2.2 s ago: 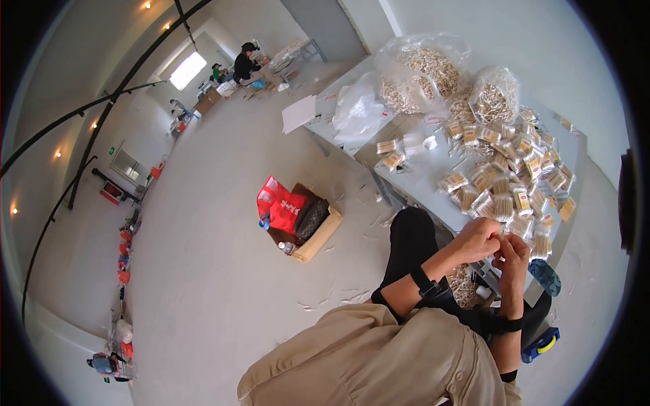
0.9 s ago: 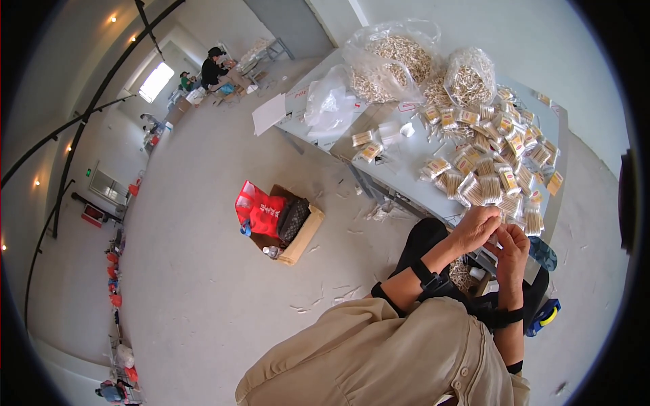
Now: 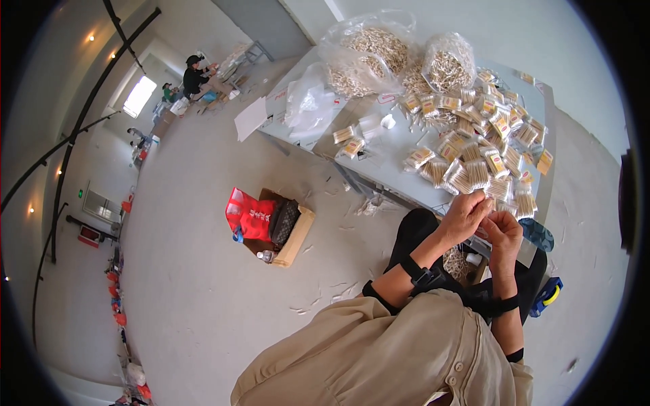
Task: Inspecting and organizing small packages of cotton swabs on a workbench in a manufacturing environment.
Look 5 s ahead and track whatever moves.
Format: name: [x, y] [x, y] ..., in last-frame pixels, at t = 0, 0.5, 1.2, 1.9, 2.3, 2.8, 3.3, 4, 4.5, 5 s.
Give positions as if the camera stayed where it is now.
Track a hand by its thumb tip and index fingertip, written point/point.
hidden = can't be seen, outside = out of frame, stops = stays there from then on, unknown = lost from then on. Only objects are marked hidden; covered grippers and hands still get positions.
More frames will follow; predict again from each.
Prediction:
left hand: [490, 202]/[480, 211] [489, 199]/[480, 211] [492, 209]/[486, 212] [480, 206]/[478, 211] [478, 207]/[477, 212] [479, 205]/[478, 212] [484, 205]/[480, 213] stops

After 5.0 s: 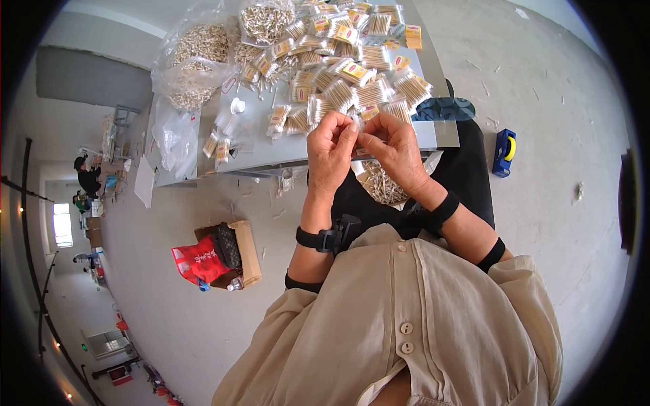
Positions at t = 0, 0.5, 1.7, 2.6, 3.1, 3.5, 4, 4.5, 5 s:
small clear packet of cotton swabs: [357, 131] [360, 131] [362, 124] stops
left hand: [352, 121]/[353, 132] [352, 119]/[359, 131] [364, 137]/[355, 131] [358, 127]/[355, 125] [365, 127]/[359, 126] [368, 129]/[360, 126] [366, 128]/[360, 126] [371, 133]/[360, 129] [368, 134]/[364, 131]
right hand: [360, 138]/[368, 138] [363, 136]/[370, 138] [371, 121]/[367, 126] [371, 115]/[371, 125] [372, 116]/[370, 124] [371, 116]/[369, 123] [372, 116]/[370, 123] [371, 120]/[367, 124] [372, 124]/[371, 129]

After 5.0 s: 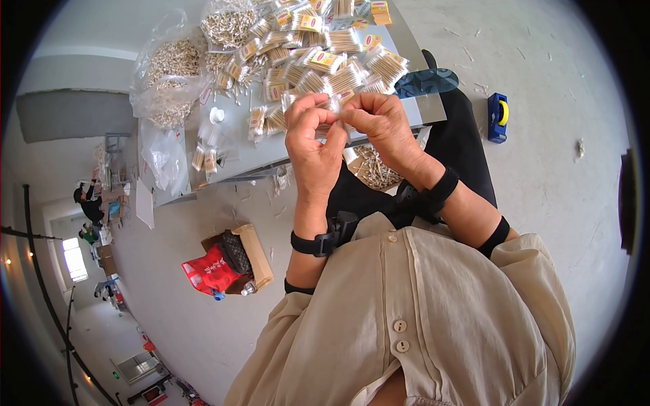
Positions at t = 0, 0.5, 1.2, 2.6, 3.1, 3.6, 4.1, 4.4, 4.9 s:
small clear packet of cotton swabs: [333, 111] [330, 115] [343, 109] [370, 113] [370, 111] [370, 107] [362, 111] [354, 108] [348, 98]
left hand: [341, 125]/[336, 122] [316, 121]/[312, 124] [333, 115]/[327, 116] [363, 127]/[361, 125] [358, 132]/[358, 127] [368, 136]/[377, 122] [354, 132]/[360, 127] [349, 130]/[355, 125] [346, 121]/[350, 116]
right hand: [343, 113]/[344, 119] [344, 112]/[351, 120] [358, 89]/[343, 101] [371, 84]/[362, 98] [370, 85]/[366, 98] [367, 86]/[359, 99] [365, 86]/[357, 95] [353, 85]/[348, 96] [346, 79]/[338, 90]

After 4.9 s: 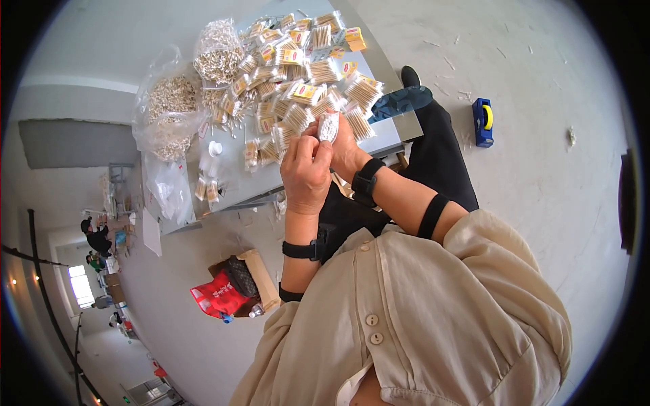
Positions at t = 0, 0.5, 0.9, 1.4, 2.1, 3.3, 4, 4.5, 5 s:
small clear packet of cotton swabs: [327, 127] [329, 130] [326, 136] [327, 139] [321, 139] [320, 139] [295, 128] [284, 143] [273, 146]
left hand: [326, 149]/[327, 144] [328, 150]/[330, 145] [327, 148]/[324, 133] [329, 150]/[322, 133] [311, 147]/[308, 138] [318, 149]/[319, 142] [267, 139]/[267, 140] [274, 147]/[280, 137] [267, 156]/[274, 145]
right hand: [327, 108]/[320, 120] [328, 114]/[321, 123] [327, 116]/[307, 124] [327, 117]/[309, 127] [324, 114]/[315, 126] [324, 117]/[316, 124] [307, 125]/[290, 110] [271, 172]/[261, 129] [257, 167]/[256, 129]

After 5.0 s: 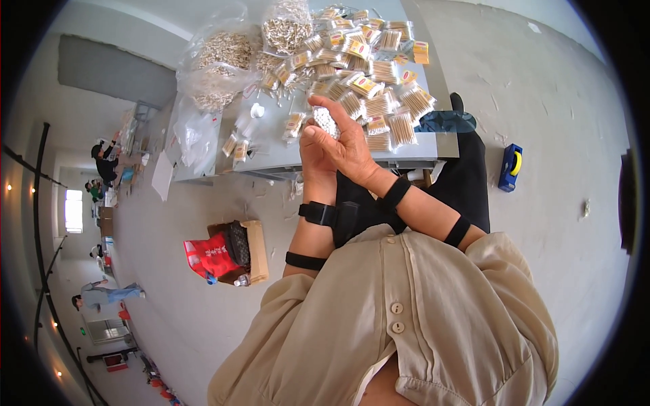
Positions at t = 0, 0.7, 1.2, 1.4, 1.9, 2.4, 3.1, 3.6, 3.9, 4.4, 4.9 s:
small clear packet of cotton swabs: [324, 122] [283, 119] [246, 126] [246, 130] [260, 129] [265, 127] [251, 141] [254, 137] [254, 135] [255, 138] [255, 143]
left hand: [312, 130]/[321, 122] [274, 123]/[282, 116] [252, 138]/[259, 120] [248, 142]/[256, 124] [252, 139]/[262, 124] [261, 137]/[273, 122] [241, 140]/[246, 132] [244, 139]/[247, 132] [245, 137]/[249, 130] [246, 138]/[252, 131] [251, 138]/[249, 136]
right hand: [308, 134]/[317, 100] [272, 140]/[276, 105] [234, 139]/[232, 115] [232, 144]/[229, 125] [248, 143]/[244, 124] [258, 141]/[255, 119] [253, 142]/[247, 134] [261, 140]/[254, 133] [263, 143]/[255, 135] [266, 149]/[258, 137] [264, 154]/[257, 143]

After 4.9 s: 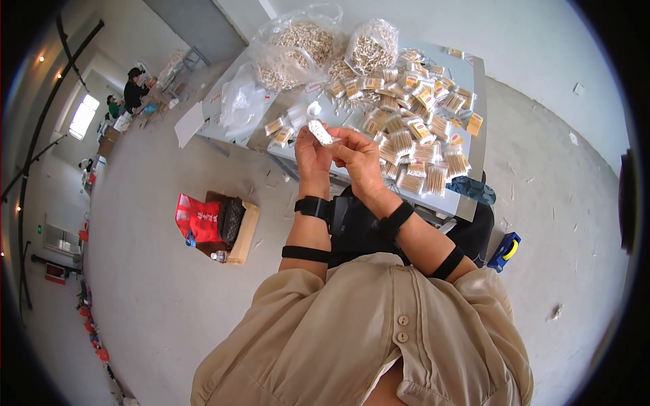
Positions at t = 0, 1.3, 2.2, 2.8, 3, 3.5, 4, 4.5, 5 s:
small clear packet of cotton swabs: [320, 133] [328, 124] [348, 118] [345, 116] [342, 115] [325, 89] [326, 87] [330, 92] [327, 94]
left hand: [314, 128]/[313, 125] [321, 122]/[319, 119] [339, 116]/[339, 112] [339, 111]/[339, 111] [335, 110]/[337, 109] [322, 90]/[326, 90] [325, 92]/[323, 89] [321, 95]/[323, 95] [318, 95]/[320, 94]
right hand: [330, 146]/[328, 133] [336, 131]/[338, 131] [352, 128]/[353, 122] [354, 129]/[351, 120] [352, 128]/[348, 120] [333, 96]/[332, 97] [331, 93]/[333, 99] [330, 104]/[335, 102] [330, 113]/[339, 105]

